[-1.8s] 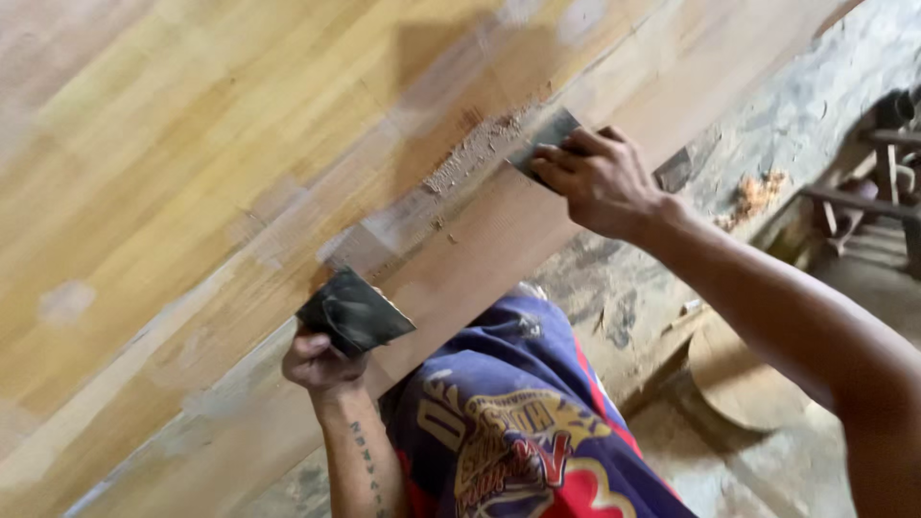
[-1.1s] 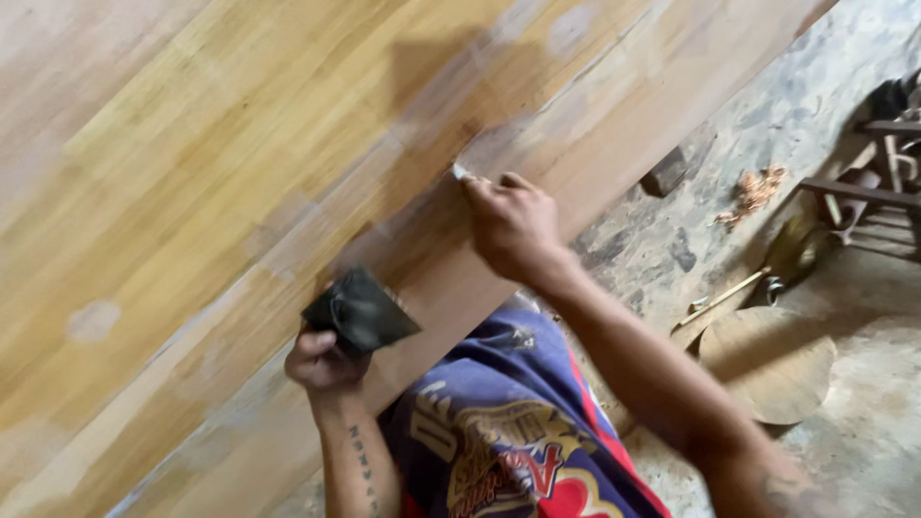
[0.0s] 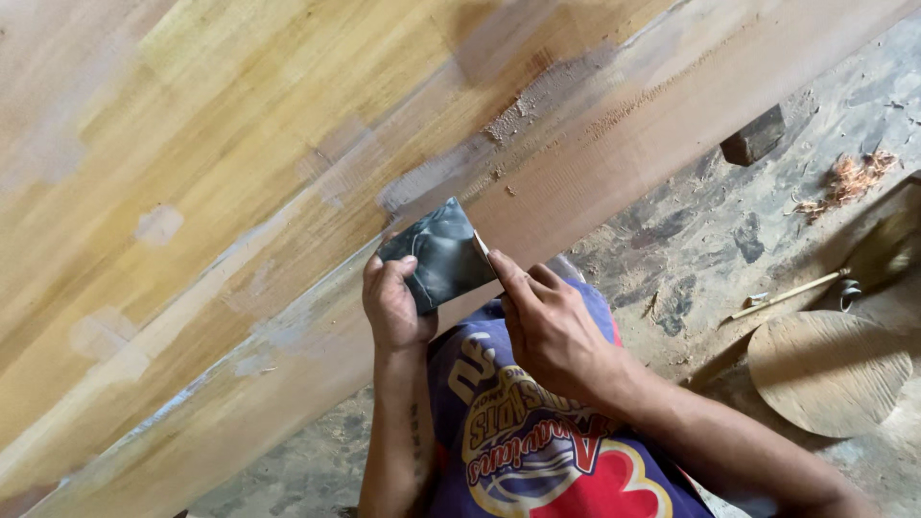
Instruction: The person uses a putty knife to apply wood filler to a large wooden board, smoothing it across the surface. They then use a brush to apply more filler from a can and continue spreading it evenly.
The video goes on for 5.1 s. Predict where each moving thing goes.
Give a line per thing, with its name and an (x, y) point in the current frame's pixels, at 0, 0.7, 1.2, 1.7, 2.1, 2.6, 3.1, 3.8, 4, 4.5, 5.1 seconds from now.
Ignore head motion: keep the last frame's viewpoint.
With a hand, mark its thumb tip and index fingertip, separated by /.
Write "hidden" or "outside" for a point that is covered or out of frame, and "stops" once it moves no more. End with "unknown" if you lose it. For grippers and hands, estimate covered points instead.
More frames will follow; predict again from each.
scratched square metal scraper blade: (439, 255) (387, 266) (419, 274) (402, 258) (428, 251) (427, 248) (410, 235) (394, 240) (376, 248) (381, 254) (549, 210)
dark metal scraper blade: (484, 249) (533, 266) (486, 324) (590, 78) (624, 48) (626, 40) (551, 114) (483, 195) (532, 141) (567, 73) (501, 63)
left hand: (407, 261)/(407, 233) (345, 261)/(357, 223) (386, 265)/(396, 236) (372, 265)/(372, 234) (394, 256)/(393, 228) (393, 252)/(396, 223) (373, 238)/(375, 207) (355, 246)/(359, 213) (336, 256)/(339, 221) (342, 268)/(343, 233) (545, 248)/(534, 226)
right hand: (503, 299)/(493, 248) (529, 259)/(546, 217) (496, 320)/(497, 290) (605, 112)/(566, 93) (631, 98)/(585, 70) (623, 50)/(623, 46) (536, 146)/(548, 106) (462, 229)/(480, 177) (561, 166)/(537, 146) (590, 115)/(540, 118) (576, 64)/(532, 93)

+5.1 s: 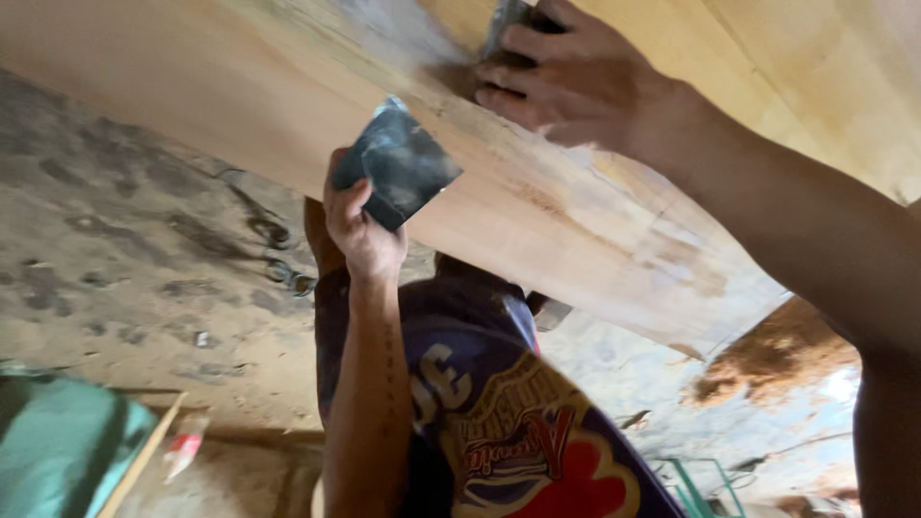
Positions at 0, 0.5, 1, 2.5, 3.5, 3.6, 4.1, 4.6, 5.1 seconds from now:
scratched square metal scraper blade: (399, 164) (392, 152) (404, 159) (408, 160) (340, 111) (312, 85) (375, 105) (390, 130) (391, 133)
dark metal scraper blade: (512, 29) (555, 52) (597, 98) (639, 152) (578, 181) (533, 169) (569, 237) (631, 249) (567, 188)
left hand: (359, 183)/(371, 161) (363, 175)/(376, 163) (370, 182)/(381, 167) (368, 179)/(368, 145) (284, 99)/(317, 58) (258, 72)/(298, 31) (328, 75)/(372, 52) (350, 108)/(399, 79) (353, 115)/(398, 89)
right hand: (537, 111)/(498, 81) (587, 113)/(541, 97) (623, 149)/(575, 128) (654, 199)/(612, 174) (559, 208)/(572, 181) (514, 200)/(524, 176) (549, 256)/(548, 214) (582, 282)/(613, 229) (555, 208)/(557, 194)

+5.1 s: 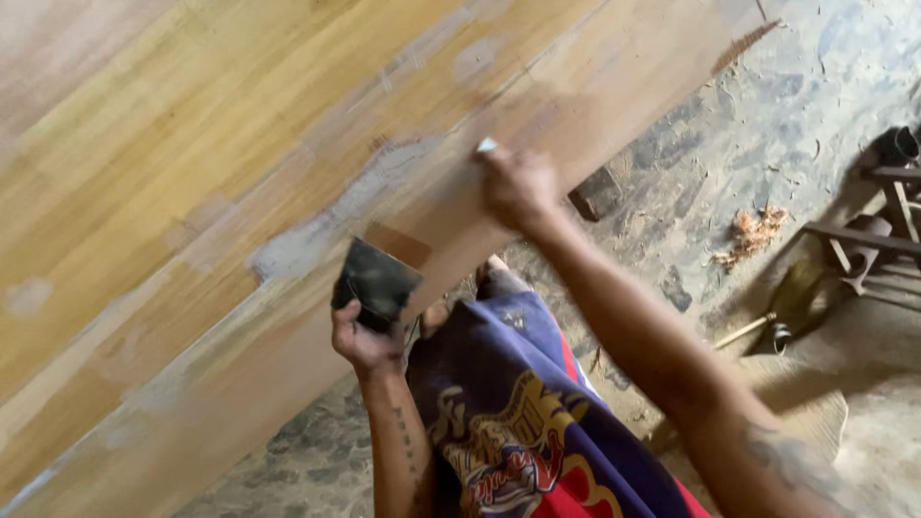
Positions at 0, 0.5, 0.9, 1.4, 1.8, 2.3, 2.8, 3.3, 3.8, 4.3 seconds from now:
scratched square metal scraper blade: (376, 283) (333, 291) (397, 277) (390, 261) (435, 242) (440, 228) (540, 287) (537, 246) (468, 311) (398, 406)
dark metal scraper blade: (486, 148) (533, 151) (574, 134) (562, 158) (548, 187) (517, 296) (587, 234) (597, 306) (624, 236) (481, 378)
left hand: (352, 305)/(352, 266) (311, 313)/(312, 269) (375, 296)/(374, 251) (370, 281)/(362, 241) (413, 266)/(392, 227) (418, 250)/(411, 233) (515, 283)/(531, 251) (509, 252)/(520, 214) (435, 313)/(427, 270) (345, 411)/(361, 383)
right hand: (496, 167)/(491, 156) (530, 176)/(495, 157) (586, 164)/(555, 145) (460, 203)/(455, 176) (583, 171)/(554, 138) (543, 298)/(518, 279) (611, 201)/(590, 188) (600, 278)/(575, 253) (608, 223)/(606, 185) (463, 377)/(443, 335)

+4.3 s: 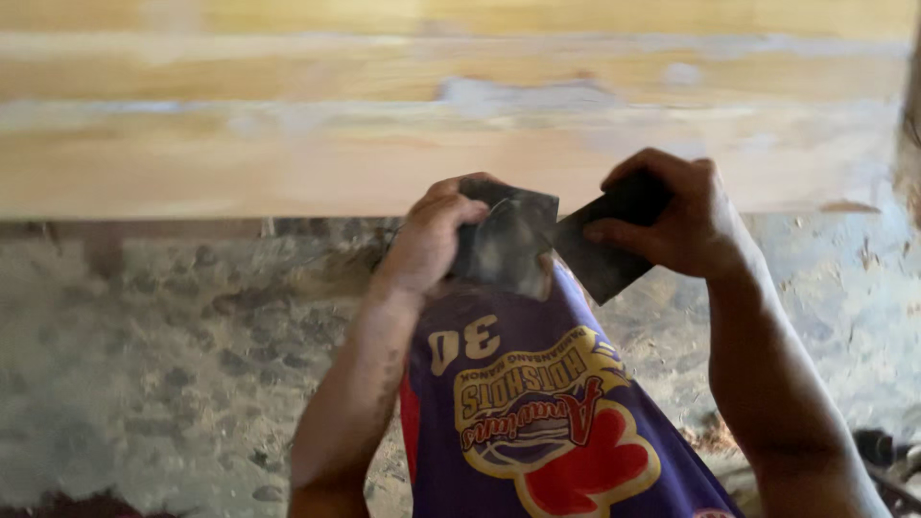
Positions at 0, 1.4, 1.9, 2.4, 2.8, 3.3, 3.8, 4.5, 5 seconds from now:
scratched square metal scraper blade: (507, 237) (28, 216) (30, 219) outside outside outside outside outside outside
dark metal scraper blade: (610, 237) (138, 211) (129, 202) outside outside outside outside outside outside
left hand: (470, 209)/(493, 201) (6, 225)/(34, 205) outside/(1, 216) outside outside outside outside outside outside
right hand: (594, 231)/(615, 182) (131, 212)/(129, 182) (129, 210)/(132, 171) outside outside outside outside outside outside

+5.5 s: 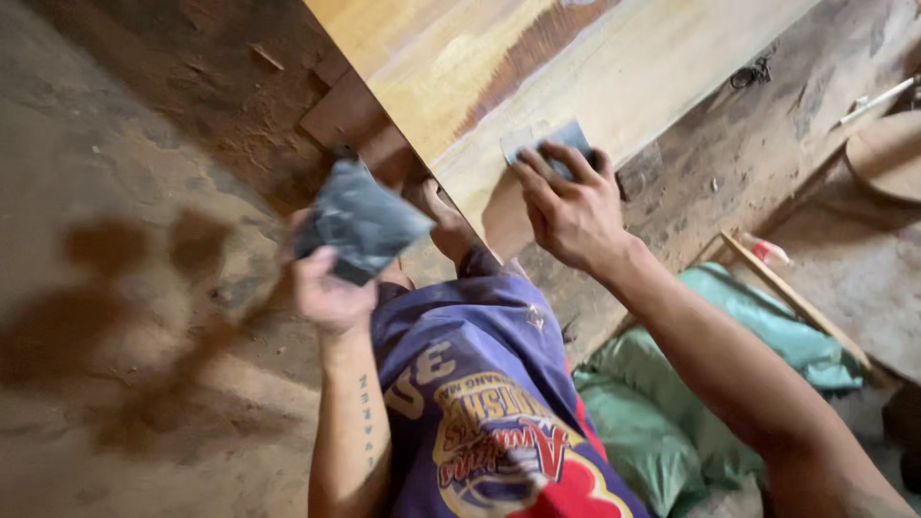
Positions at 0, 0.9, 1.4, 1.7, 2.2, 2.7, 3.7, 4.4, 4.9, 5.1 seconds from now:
scratched square metal scraper blade: (363, 222) (505, 218) (496, 223) (439, 217) (416, 196) (399, 159) (435, 92) (516, 50) (495, 67) (535, 94)
dark metal scraper blade: (553, 150) (609, 62) (540, 100) (501, 122) (595, 108) (543, 172) (636, 102) (635, 46) (677, 81) (653, 133)
left hand: (318, 251)/(328, 210) (478, 225)/(483, 202) (468, 232)/(462, 204) (401, 231)/(413, 203) (378, 222)/(386, 187) (359, 188)/(344, 140) (395, 134)/(378, 81) (483, 80)/(476, 26) (480, 87)/(473, 61) (513, 90)/(521, 79)
right hand: (533, 185)/(520, 160) (581, 107)/(565, 78) (600, 52)/(588, 36) (513, 167)/(507, 141) (564, 144)/(548, 111) (513, 224)/(504, 178) (601, 146)/(592, 101) (627, 78)/(623, 63) (697, 83)/(667, 44) (674, 150)/(643, 111)

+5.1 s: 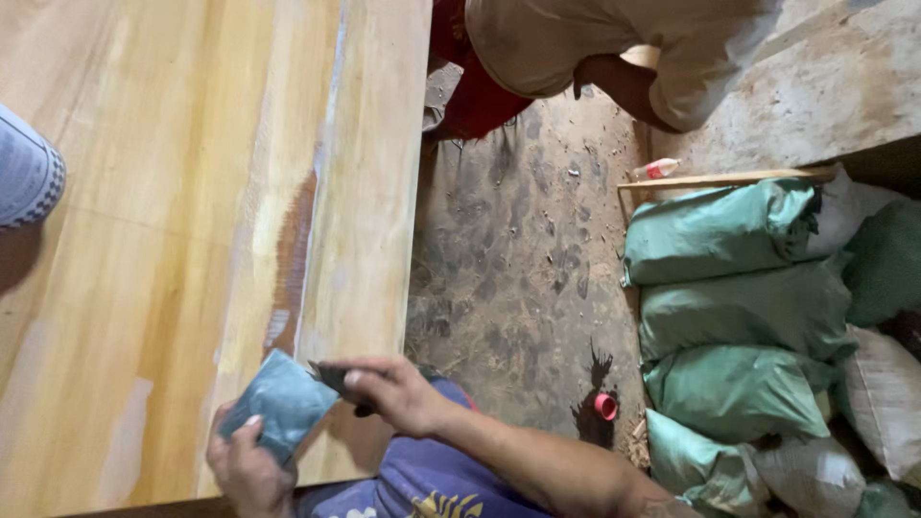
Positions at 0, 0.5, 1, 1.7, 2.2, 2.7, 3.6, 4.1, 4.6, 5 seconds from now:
scratched square metal scraper blade: (279, 406) (283, 449) (302, 413) (335, 372) (323, 398) (291, 389) (338, 328) (261, 345) (354, 343) (295, 334)
dark metal scraper blade: (337, 380) (326, 425) (374, 332) (394, 357) (392, 318) (411, 353) (427, 258) (333, 249) (355, 273) (372, 268)
left hand: (261, 423)/(264, 409) (250, 468)/(253, 449) (273, 422)/(272, 390) (310, 379)/(311, 356) (291, 396)/(296, 386) (268, 401)/(263, 383) (317, 342)/(310, 324) (244, 381)/(233, 362) (332, 373)/(330, 353) (275, 343)/(265, 316)
right hand: (351, 380)/(327, 370) (351, 456)/(332, 424) (357, 299)/(369, 292) (360, 346)/(359, 344) (366, 323)/(372, 271) (406, 359)/(406, 329) (434, 220)/(422, 230) (344, 255)/(332, 242) (361, 277)/(350, 270) (378, 277)/(367, 265)

